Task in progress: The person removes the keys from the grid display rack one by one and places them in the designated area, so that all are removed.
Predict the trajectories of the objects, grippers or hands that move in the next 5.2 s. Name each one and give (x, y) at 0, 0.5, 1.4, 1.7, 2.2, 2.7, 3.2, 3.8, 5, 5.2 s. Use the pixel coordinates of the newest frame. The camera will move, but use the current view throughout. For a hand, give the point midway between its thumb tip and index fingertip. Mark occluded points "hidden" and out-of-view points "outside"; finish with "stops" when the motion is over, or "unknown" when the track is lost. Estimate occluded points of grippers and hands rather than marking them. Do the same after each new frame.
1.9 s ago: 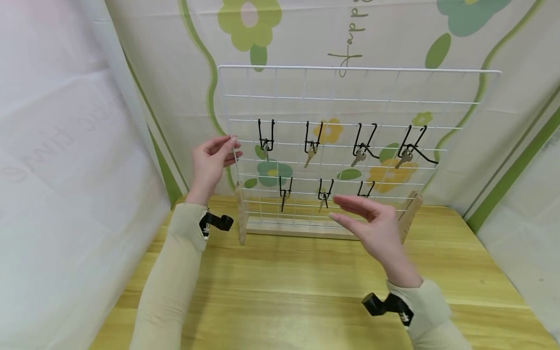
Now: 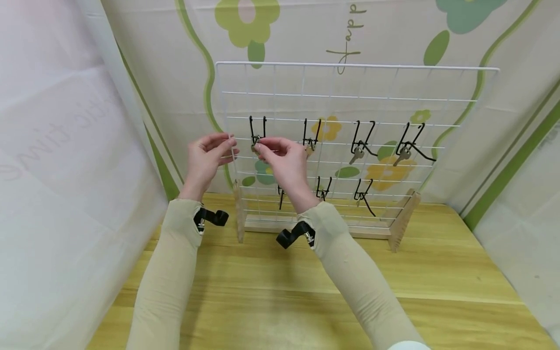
silver key: (256, 148) (260, 150) (261, 158) (269, 177) (271, 236) (269, 263) stops
right hand: (256, 142) (260, 141) (265, 149) (272, 170) (274, 228) (272, 256) (269, 258) (268, 257) (290, 219) (311, 183)

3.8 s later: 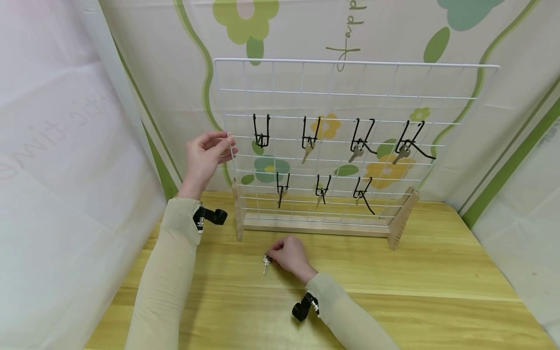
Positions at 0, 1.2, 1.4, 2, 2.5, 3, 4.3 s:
silver key: (308, 152) (308, 152) (308, 152) (307, 151) (311, 151) (313, 155) (326, 162)
right hand: (267, 256) (290, 217) (311, 182) (314, 142) (314, 140) (316, 144) (329, 152)

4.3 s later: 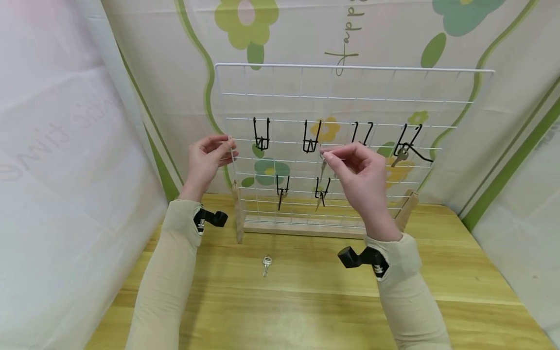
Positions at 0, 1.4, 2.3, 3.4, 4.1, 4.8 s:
silver key: (325, 164) (305, 242) (290, 262) stops
right hand: (328, 154) (305, 232) (289, 255) (284, 257) (315, 224) (364, 154)

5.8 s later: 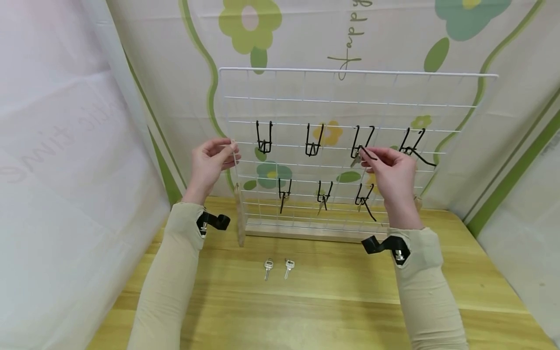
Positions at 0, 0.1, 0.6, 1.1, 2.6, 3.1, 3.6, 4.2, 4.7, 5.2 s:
silver key: (358, 158) (357, 159) (364, 163) (376, 164) (335, 238) (314, 265) (307, 269) stops
right hand: (364, 149) (364, 149) (370, 153) (384, 156) (343, 234) (320, 259) (310, 263) (311, 262) (321, 255) (382, 217)

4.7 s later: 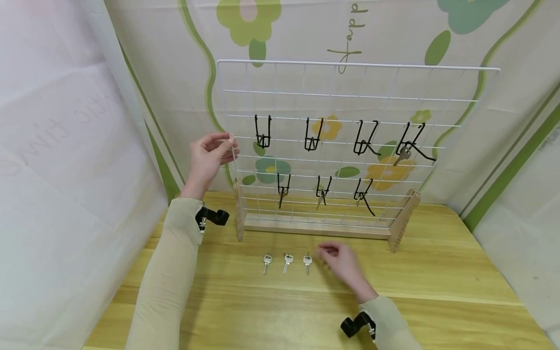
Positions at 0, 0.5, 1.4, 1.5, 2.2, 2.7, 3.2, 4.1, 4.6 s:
silver key: (403, 157) (403, 157) (401, 156) (400, 156) (400, 153) (403, 155) (421, 164) (429, 191) (386, 228)
right hand: (319, 251) (381, 212) (412, 147) (412, 146) (409, 147) (413, 145) (440, 152) (446, 181) (396, 219)

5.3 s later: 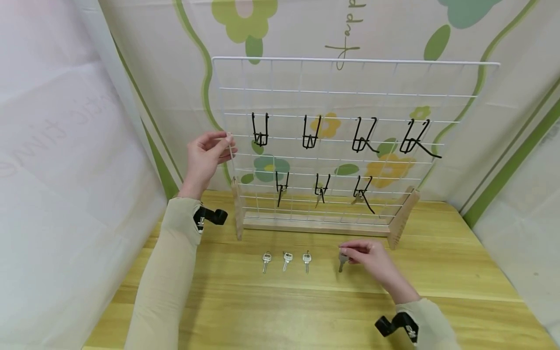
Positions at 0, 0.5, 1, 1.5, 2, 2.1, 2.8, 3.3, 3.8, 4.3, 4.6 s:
silver key: (342, 260) (331, 259) (330, 261) (329, 259) (330, 260) (330, 260) hidden hidden hidden hidden hidden
silver key: (282, 194) (282, 194) (282, 194) (282, 194) (282, 194) (282, 194) (282, 196) (278, 197) (282, 197) (281, 209) (281, 216)
right hand: (344, 250) (328, 251) (328, 251) (331, 248) (328, 226) (320, 224) (285, 194) (282, 191) (281, 192) (281, 202) (281, 209)

